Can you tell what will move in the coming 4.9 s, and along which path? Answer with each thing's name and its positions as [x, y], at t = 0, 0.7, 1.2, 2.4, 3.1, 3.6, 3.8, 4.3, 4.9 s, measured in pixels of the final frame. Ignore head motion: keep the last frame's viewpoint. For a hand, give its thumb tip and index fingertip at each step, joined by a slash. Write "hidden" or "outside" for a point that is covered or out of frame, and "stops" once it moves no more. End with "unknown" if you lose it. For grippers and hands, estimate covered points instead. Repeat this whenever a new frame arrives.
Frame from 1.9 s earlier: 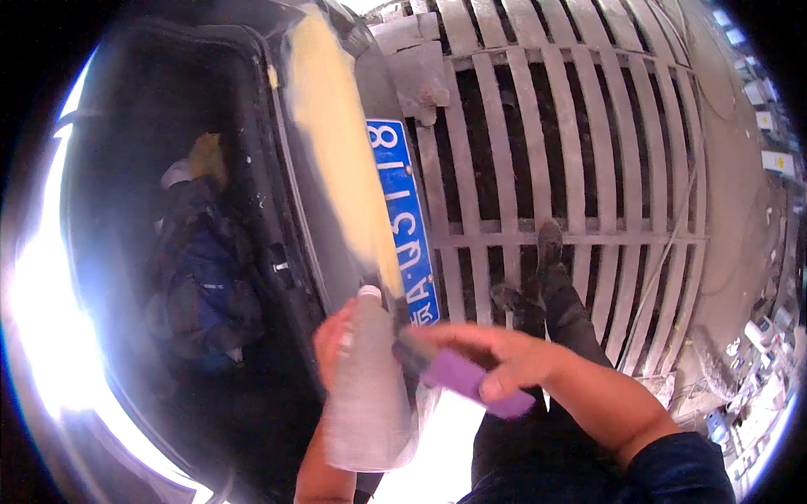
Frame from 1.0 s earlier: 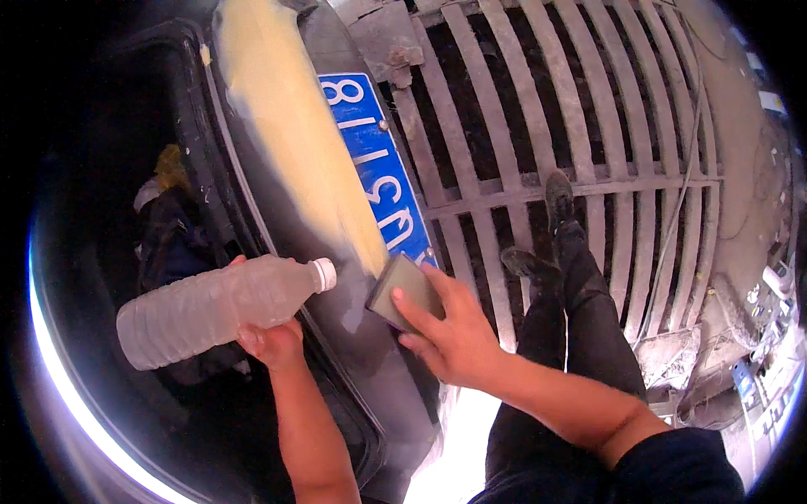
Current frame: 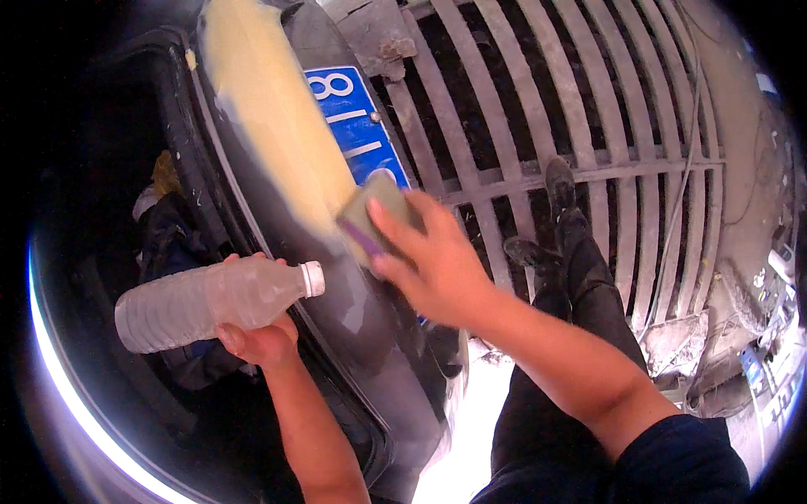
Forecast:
clear plastic water bottle: [214, 302] [215, 301] [214, 300] [148, 148] [156, 140] [158, 137] [160, 132] [162, 138] [162, 148]
sanding block with purple sandpaper: [378, 218] [375, 214] [376, 236] [303, 106] [309, 142] [316, 151] [300, 93] [280, 60] [264, 15]
left hand: [214, 331]/[222, 260] [211, 332]/[219, 260] [208, 334]/[219, 261] [138, 152]/[151, 134] [142, 140]/[164, 125] [143, 139]/[167, 123] [142, 136]/[166, 119] [146, 143]/[172, 125] [151, 155]/[165, 142]
right hand: [385, 272]/[374, 217] [384, 272]/[371, 217] [382, 284]/[366, 227] [312, 168]/[301, 113] [305, 180]/[297, 121] [312, 189]/[296, 131] [298, 139]/[290, 88] [282, 101]/[276, 55] [267, 54]/[269, 20]

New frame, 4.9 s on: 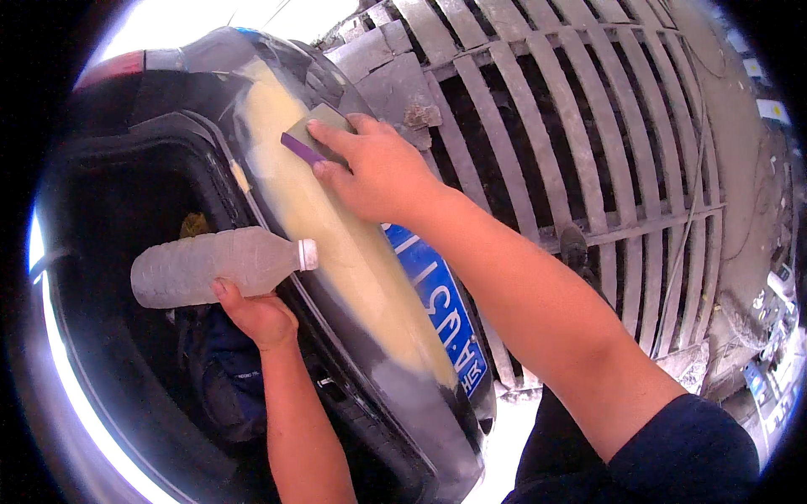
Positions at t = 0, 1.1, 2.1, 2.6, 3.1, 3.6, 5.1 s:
clear plastic water bottle: [221, 266] [216, 258] [214, 244] [212, 253] [262, 332] [264, 332] [257, 329]
sanding block with purple sandpaper: [320, 140] [352, 198] [397, 272] [431, 351] [465, 396] [448, 351] [462, 377]
left hand: [215, 281]/[218, 253] [203, 272]/[208, 241] [195, 260]/[210, 223] [197, 268]/[203, 230] [249, 358]/[235, 320] [253, 352]/[235, 316] [244, 354]/[235, 311]
right hand: [333, 194]/[325, 146] [367, 252]/[356, 208] [409, 321]/[396, 281] [439, 388]/[428, 361] [459, 416]/[451, 398] [454, 387]/[443, 366] [458, 400]/[454, 371]

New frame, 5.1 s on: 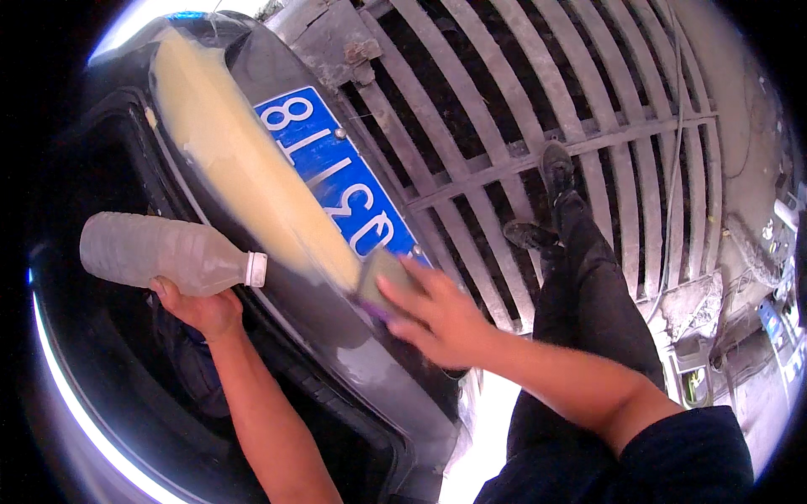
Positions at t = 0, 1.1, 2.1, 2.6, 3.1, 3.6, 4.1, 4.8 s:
sanding block with purple sandpaper: [391, 287] [404, 314] [347, 233] [348, 228] [374, 282] [374, 292] [359, 285] [293, 154]
left hand: [153, 277]/[153, 240] [155, 275]/[154, 240] [158, 268]/[154, 235] [157, 266]/[156, 232] [156, 271]/[159, 236] [158, 281]/[165, 244] [161, 281]/[166, 251] [168, 276]/[173, 247]
right hand: [393, 322]/[376, 277] [401, 340]/[384, 298] [358, 278]/[339, 225] [358, 270]/[341, 217] [383, 326]/[364, 279] [381, 339]/[358, 291] [362, 316]/[337, 268] [299, 191]/[292, 138]

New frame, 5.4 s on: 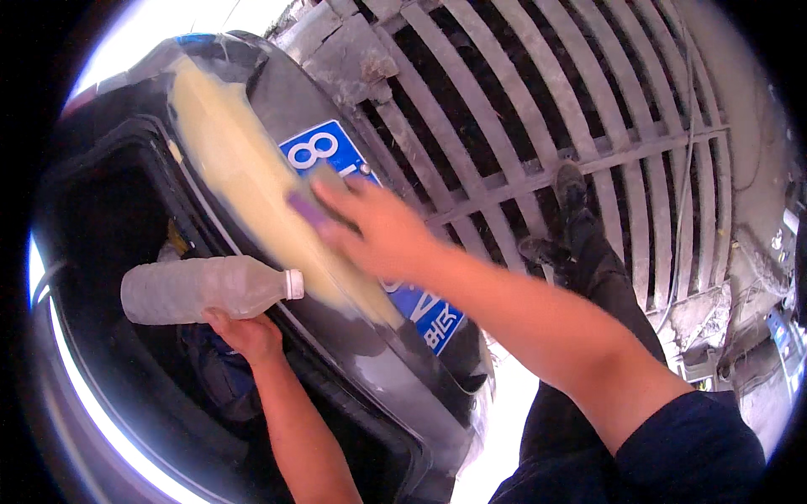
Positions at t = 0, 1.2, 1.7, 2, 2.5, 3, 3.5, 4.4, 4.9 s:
clear plastic water bottle: [209, 290] [204, 293] [204, 289] [206, 290] [210, 293] [202, 299] [170, 235] stops
sanding block with purple sandpaper: [323, 202] [422, 333] [407, 313] [403, 315] [353, 268] [320, 232] [302, 201] [252, 117] [261, 124]
left hand: [201, 307]/[202, 277] [196, 315]/[197, 278] [198, 310]/[194, 273] [196, 308]/[197, 270] [202, 313]/[205, 281] [196, 315]/[199, 282] [154, 250]/[165, 228] stops
right hand: [330, 236]/[320, 185] [422, 354]/[403, 328] [413, 345]/[395, 313] [411, 347]/[388, 317] [368, 309]/[343, 267] [333, 275]/[311, 229] [318, 245]/[296, 198] [263, 156]/[257, 118] [264, 150]/[265, 114]

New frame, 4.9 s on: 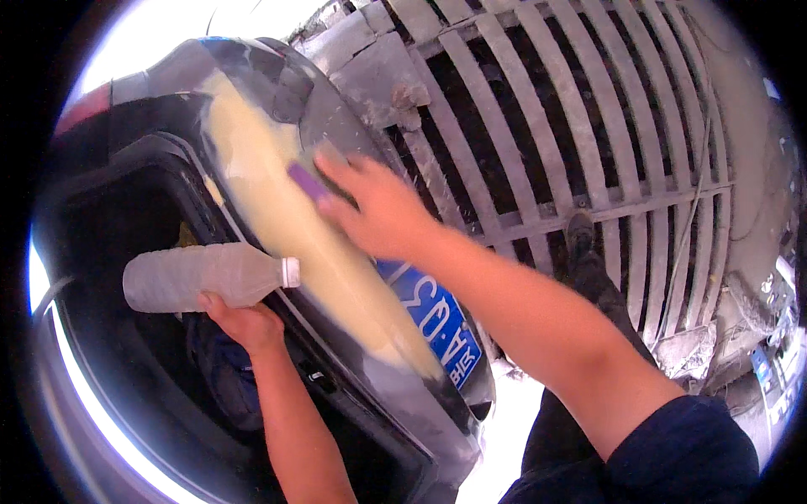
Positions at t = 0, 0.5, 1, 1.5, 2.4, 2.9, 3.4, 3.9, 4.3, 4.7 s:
sanding block with purple sandpaper: [322, 175] [331, 196] [342, 225] [340, 229] [351, 241] [424, 343] [429, 354] [399, 272] [326, 206] [369, 279]
left hand: [199, 293]/[204, 262] [200, 296]/[204, 267] [201, 296]/[205, 266] [197, 297]/[201, 265] [193, 289]/[197, 255] [192, 284]/[195, 250] [189, 285]/[195, 251] [195, 281]/[205, 245] stops
right hand: [326, 207]/[324, 162] [339, 232]/[332, 184] [352, 261]/[339, 213] [351, 267]/[338, 218] [356, 274]/[343, 225] [427, 374]/[417, 340] [433, 385]/[421, 355] [407, 307]/[397, 255] [336, 246]/[328, 193] [379, 318]/[359, 274]

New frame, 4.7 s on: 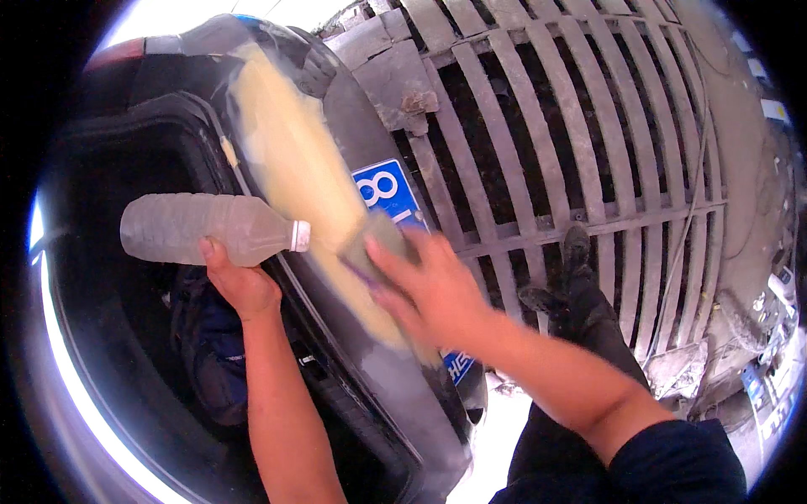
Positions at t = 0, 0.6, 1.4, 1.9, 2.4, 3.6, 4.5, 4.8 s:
clear plastic water bottle: [212, 229] [211, 228] [211, 229] [211, 224] [211, 225] [209, 230] [265, 379] [453, 414]
sanding block with purple sandpaper: [378, 251] [332, 162] [406, 301] [416, 325] [416, 330] [421, 332] [495, 364] [496, 385]
left hand: [201, 241]/[214, 212] [202, 241]/[217, 212] [200, 245]/[215, 215] [201, 238]/[216, 211] [199, 235]/[215, 208] [196, 243]/[210, 213] [294, 314]/[271, 281] [411, 393]/[429, 373]
right hand: [383, 293]/[369, 243] [333, 195]/[333, 147] [406, 339]/[389, 292] [417, 356]/[398, 319] [422, 369]/[402, 333] [424, 360]/[404, 327] [516, 360]/[443, 326] [524, 370]/[457, 375]

